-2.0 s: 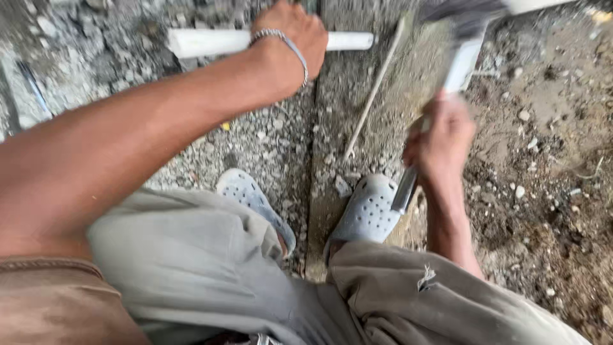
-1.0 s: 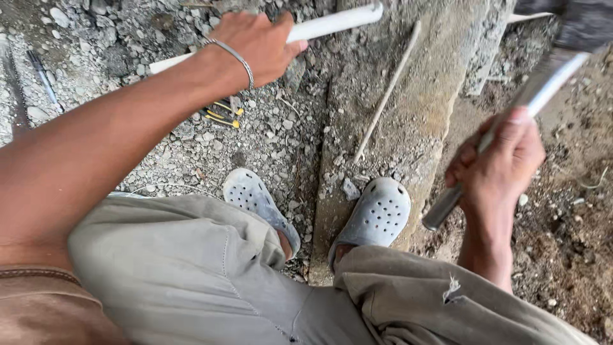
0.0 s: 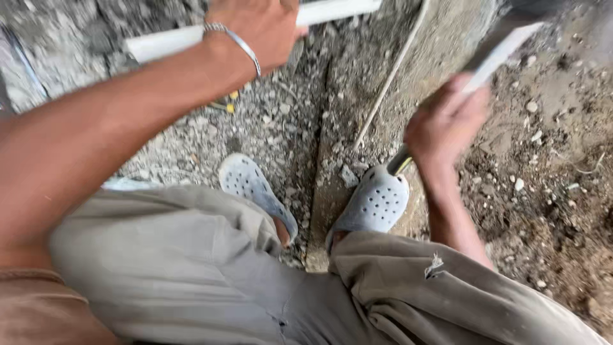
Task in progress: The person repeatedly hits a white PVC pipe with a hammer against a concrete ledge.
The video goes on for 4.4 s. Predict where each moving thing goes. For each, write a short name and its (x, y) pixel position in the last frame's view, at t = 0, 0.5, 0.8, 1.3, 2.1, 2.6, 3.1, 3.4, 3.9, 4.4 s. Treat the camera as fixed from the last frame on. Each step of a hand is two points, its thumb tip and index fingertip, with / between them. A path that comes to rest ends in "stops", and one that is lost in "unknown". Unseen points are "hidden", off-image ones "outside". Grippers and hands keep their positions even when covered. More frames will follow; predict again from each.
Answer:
white PVC pipe: (254, 26) (269, 40) (245, 26) (271, 42) (270, 48) (263, 45) (267, 40) (268, 37) (269, 9) (275, 17)
steel claw hammer: (469, 81) (470, 92) (485, 100) (494, 95) (446, 79) (445, 90) (532, 33) (504, 37) (492, 52) (433, 120)
left hand: (301, 28)/(277, 10) (304, 45)/(279, 28) (274, 35)/(252, 12) (305, 47)/(283, 32) (306, 54)/(282, 46) (303, 46)/(281, 33) (305, 46)/(280, 38) (299, 50)/(284, 37) (308, 37)/(284, 22) (315, 36)/(296, 17)
right hand: (438, 74)/(426, 87) (469, 96)/(442, 121) (478, 111)/(451, 131) (473, 108)/(455, 114) (449, 64)/(445, 79) (426, 91)/(431, 110) (492, 21)/(475, 45) (477, 37)/(466, 67) (486, 32)/(465, 67) (422, 118)/(410, 130)

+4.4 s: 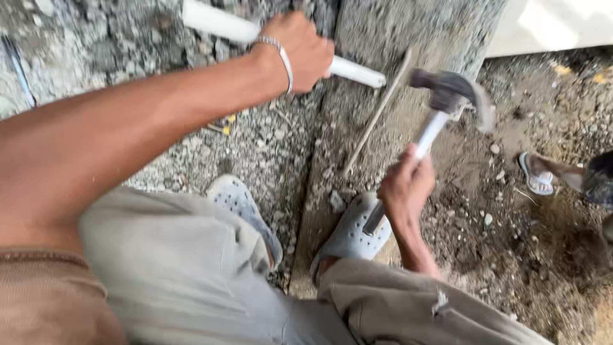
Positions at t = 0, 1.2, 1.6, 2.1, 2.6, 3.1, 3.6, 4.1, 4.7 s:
white PVC pipe: (284, 48) (200, 42) (239, 71) (336, 67) (339, 92) (347, 165) (358, 183) (367, 168) (367, 167)
steel claw hammer: (421, 149) (469, 152) (470, 166) (426, 195) (477, 173) (424, 190) (443, 193) (485, 193) (434, 176)
left hand: (319, 67)/(304, 50) (264, 65)/(244, 50) (277, 76)/(255, 68) (368, 81)/(347, 62) (372, 96)/(351, 85) (366, 157)/(345, 156) (372, 169)/(354, 175) (382, 163)/(362, 169) (382, 155)/(364, 165)
right hand: (413, 147)/(401, 157) (463, 150)/(438, 160) (467, 163)/(446, 175) (426, 193)/(413, 204) (474, 178)/(450, 177) (428, 184)/(418, 195) (435, 194)/(423, 200) (455, 190)/(438, 193) (435, 171)/(421, 182)

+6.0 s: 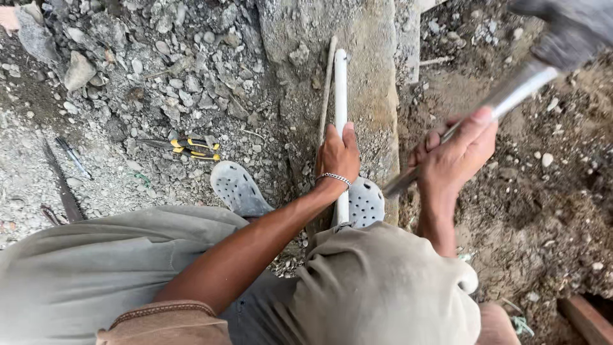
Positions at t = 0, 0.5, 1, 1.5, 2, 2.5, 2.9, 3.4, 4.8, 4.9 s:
white PVC pipe: (342, 139) (348, 146) (347, 141) (344, 139) (337, 143) (323, 148) (271, 72) (258, 95) (281, 113) (277, 109)
steel claw hammer: (493, 107) (437, 127) (399, 120) (434, 115) (478, 119) (477, 145) (461, 155) (439, 153) (434, 135) (436, 147)
left hand: (350, 125)/(343, 137) (355, 128)/(349, 137) (357, 127)/(349, 138) (353, 126)/(344, 136) (347, 129)/(335, 139) (348, 141)/(334, 139) (306, 76)/(292, 76) (261, 89)/(260, 101) (290, 115)/(282, 114) (289, 110)/(280, 110)
right hand: (447, 115)/(428, 131) (446, 118)/(431, 120) (393, 113)/(393, 125) (420, 112)/(412, 123) (439, 115)/(418, 128) (481, 135)/(456, 151) (466, 144)/(447, 164) (439, 144)/(427, 166) (407, 152)/(418, 155) (403, 167)/(414, 164)

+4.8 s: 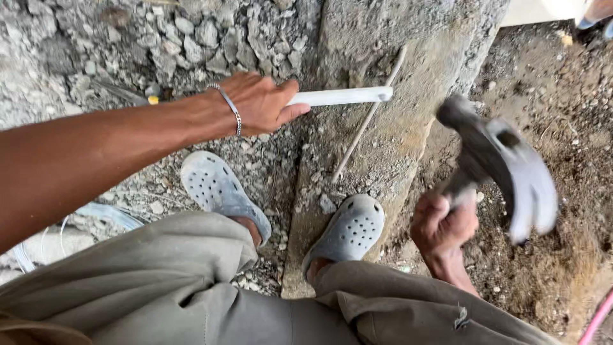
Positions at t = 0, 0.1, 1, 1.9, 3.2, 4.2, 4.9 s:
white PVC pipe: (283, 101) (280, 95) (272, 83) (279, 91) (276, 91) (266, 76) (266, 41)
steel claw hammer: (465, 182) (479, 200) (481, 155) (423, 148) (450, 183) (458, 120) (485, 124)
left hand: (299, 109)/(279, 100) (299, 103)/(279, 95) (301, 95)/(281, 87) (311, 98)/(291, 89) (301, 100)/(282, 84) (297, 95)/(274, 94) (273, 67)/(273, 33)
right hand: (436, 192)/(436, 193) (447, 215)/(440, 205) (454, 163)/(455, 165) (426, 165)/(425, 171) (413, 165)/(414, 161) (441, 132)/(438, 138) (481, 107)/(476, 132)

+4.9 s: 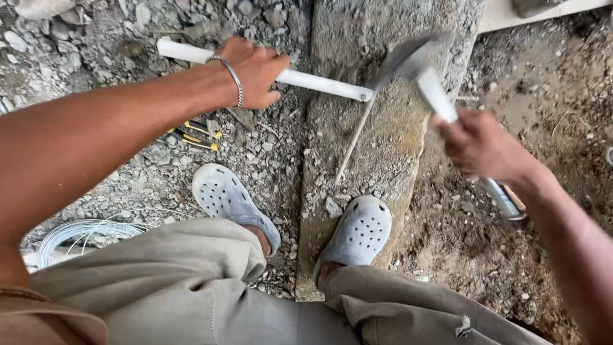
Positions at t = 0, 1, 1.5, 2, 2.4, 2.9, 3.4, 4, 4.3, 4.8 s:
white PVC pipe: (266, 72) (266, 78) (265, 105) (268, 129) (272, 91) (278, 97) (267, 79) (263, 62) (269, 65) (266, 60)
steel claw hammer: (460, 132) (474, 138) (474, 188) (464, 188) (466, 176) (470, 186) (484, 154) (393, 152) (428, 156) (410, 157)
left hand: (272, 93)/(273, 65) (288, 97)/(288, 83) (281, 109)/(275, 102) (296, 129)/(276, 124) (306, 97)/(289, 97) (292, 97)/(276, 100) (317, 89)/(289, 78) (324, 85)/(295, 67) (328, 86)/(303, 63) (323, 85)/(296, 66)
right hand: (454, 118)/(453, 140) (466, 127)/(458, 153) (482, 176)/(459, 190) (469, 176)/(449, 189) (472, 173)/(450, 187) (474, 178)/(451, 192) (480, 163)/(458, 164) (404, 151)/(395, 160) (412, 157)/(407, 157) (408, 153)/(401, 165)

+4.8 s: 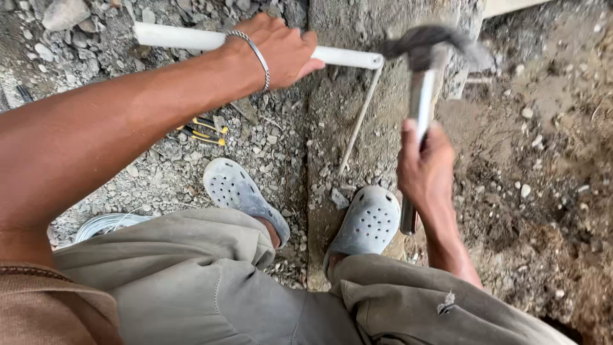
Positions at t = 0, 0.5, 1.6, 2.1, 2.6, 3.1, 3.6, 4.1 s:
white PVC pipe: (259, 47) (261, 54) (261, 53) (268, 81) (255, 48) (294, 62) (278, 60) (272, 69)
steel claw hammer: (417, 129) (456, 122) (463, 130) (482, 129) (472, 132) (452, 137) (469, 141) (467, 132)
left hand: (318, 65)/(290, 49) (319, 70)/(294, 55) (319, 68)/(296, 58) (299, 87)/(280, 83) (286, 43)/(267, 60) (324, 57)/(302, 64) (296, 57)/(278, 61) (300, 69)/(275, 73)
right hand: (414, 125)/(408, 139) (421, 129)/(417, 134) (431, 129)/(434, 131) (474, 121)/(457, 141) (464, 130)/(448, 148) (453, 127)/(439, 148) (470, 131)/(453, 149) (466, 124)/(449, 144)

